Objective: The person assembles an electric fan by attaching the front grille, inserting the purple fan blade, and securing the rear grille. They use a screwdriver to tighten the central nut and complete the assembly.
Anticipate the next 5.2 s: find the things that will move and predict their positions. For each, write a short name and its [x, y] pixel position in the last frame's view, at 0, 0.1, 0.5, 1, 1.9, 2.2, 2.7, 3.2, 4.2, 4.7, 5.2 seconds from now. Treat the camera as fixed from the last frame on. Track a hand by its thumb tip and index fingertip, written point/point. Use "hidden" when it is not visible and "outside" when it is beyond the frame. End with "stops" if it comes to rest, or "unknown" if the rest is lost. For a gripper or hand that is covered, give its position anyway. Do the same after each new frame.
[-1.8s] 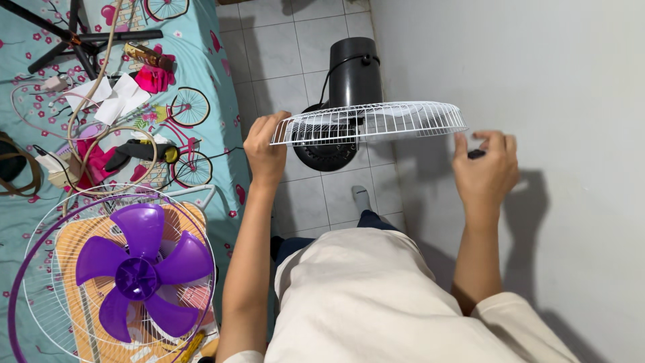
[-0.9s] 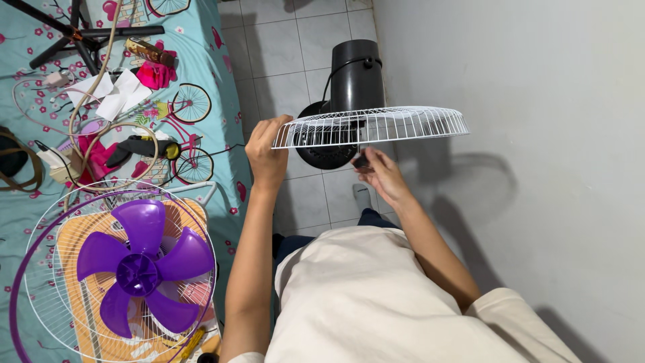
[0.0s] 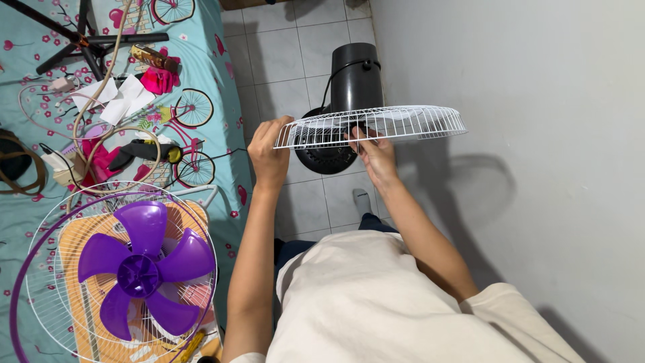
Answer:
right hand: [357, 133]/[356, 129] [356, 130]/[355, 130] [354, 139]/[358, 137] [362, 130]/[357, 132] [358, 130]/[362, 128] [353, 130]/[366, 129] [365, 126]/[352, 130] [371, 127]/[351, 128] [373, 129]/[360, 124] [373, 124]/[356, 124] [365, 131]/[359, 130]

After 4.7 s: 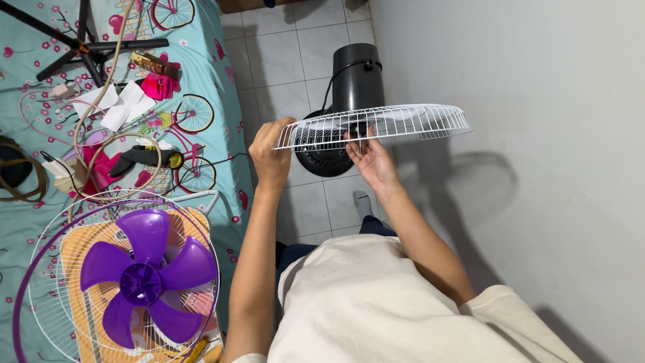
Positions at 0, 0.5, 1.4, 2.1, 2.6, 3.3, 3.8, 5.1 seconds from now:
black plastic grille lock nut: [358, 129] [359, 133] [361, 130] [358, 134] [358, 134] [354, 129] [368, 155] [461, 145]
right hand: [372, 128]/[356, 128] [364, 134]/[359, 134] [355, 132]/[369, 128] [345, 139]/[368, 133] [349, 137]/[365, 136] [365, 131]/[357, 130] [363, 153]/[360, 147] [475, 142]/[473, 127]

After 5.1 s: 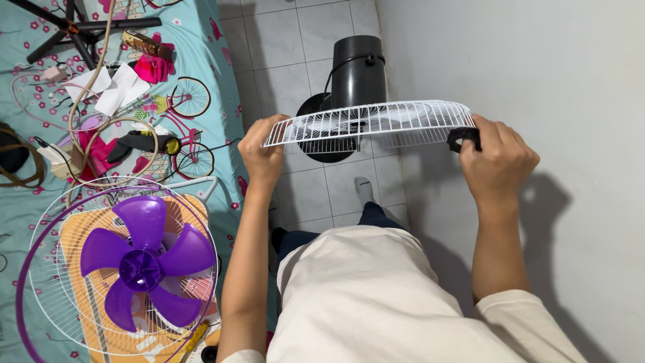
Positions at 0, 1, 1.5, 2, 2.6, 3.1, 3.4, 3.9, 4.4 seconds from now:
black plastic grille lock nut: [464, 139] [461, 132] [451, 183] [391, 173] [362, 153] [357, 136] stops
right hand: [478, 137]/[477, 121] [473, 128]/[480, 110] [448, 157]/[476, 141] [392, 174]/[380, 156] [363, 149]/[366, 145] [361, 144]/[364, 135] [367, 129]/[363, 129] [361, 138]/[369, 130] [362, 137]/[369, 130]

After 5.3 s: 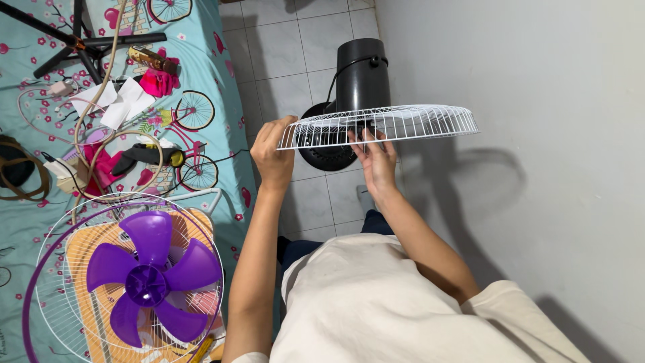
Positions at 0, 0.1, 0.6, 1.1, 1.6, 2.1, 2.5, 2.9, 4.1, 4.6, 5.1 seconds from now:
right hand: [367, 133]/[368, 130] [369, 132]/[368, 131] [378, 129]/[366, 127] [377, 128]/[360, 126] [375, 128]/[366, 125] [377, 127]/[364, 125] [379, 127]/[365, 126] [370, 130]/[351, 130] [360, 128]/[368, 128] [355, 133]/[372, 128] [357, 129]/[372, 121]

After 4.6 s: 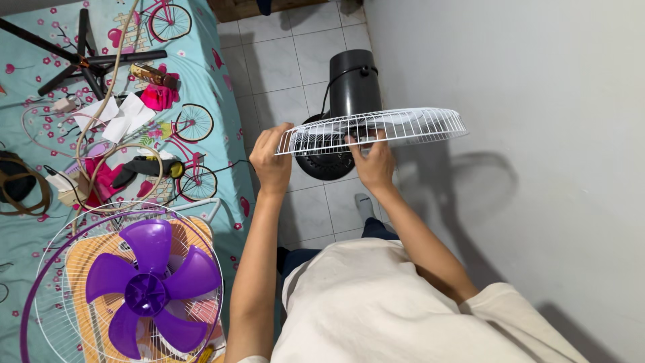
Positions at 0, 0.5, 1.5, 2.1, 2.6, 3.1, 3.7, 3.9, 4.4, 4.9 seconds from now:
right hand: [350, 143]/[367, 138] [352, 138]/[367, 132] [353, 139]/[362, 138] [358, 135]/[365, 134] [361, 133]/[361, 138] [352, 134]/[367, 132] [372, 129]/[352, 135] [372, 129]/[350, 134] [367, 131]/[351, 136] [368, 135]/[351, 140]

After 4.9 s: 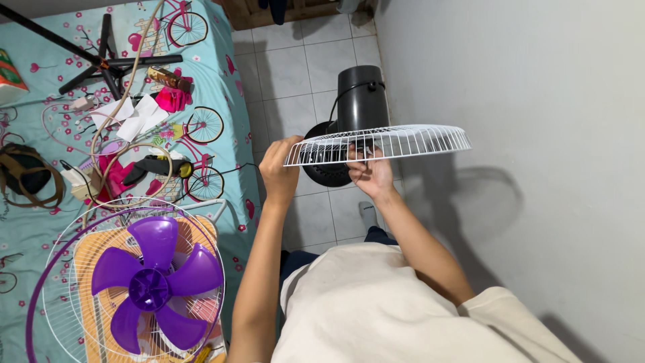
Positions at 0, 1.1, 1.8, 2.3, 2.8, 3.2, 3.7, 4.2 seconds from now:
white wire rear fan grille: [376, 144] [362, 145] stops
purple five-blade fan propeller: [149, 288] [149, 288] [143, 298] [130, 300] [149, 280] [218, 267] [317, 227] [360, 194]
left hand: [299, 143]/[298, 138] [251, 362]/[247, 360] outside outside outside [238, 325]/[155, 297] [325, 234]/[295, 219] [373, 203]/[346, 185]
right hand: [369, 144]/[353, 147] [271, 259]/[273, 256] [172, 319]/[140, 297] [153, 320]/[126, 307] [176, 319]/[158, 309] [269, 302]/[255, 275] [369, 203]/[362, 199] [379, 171]/[370, 165]

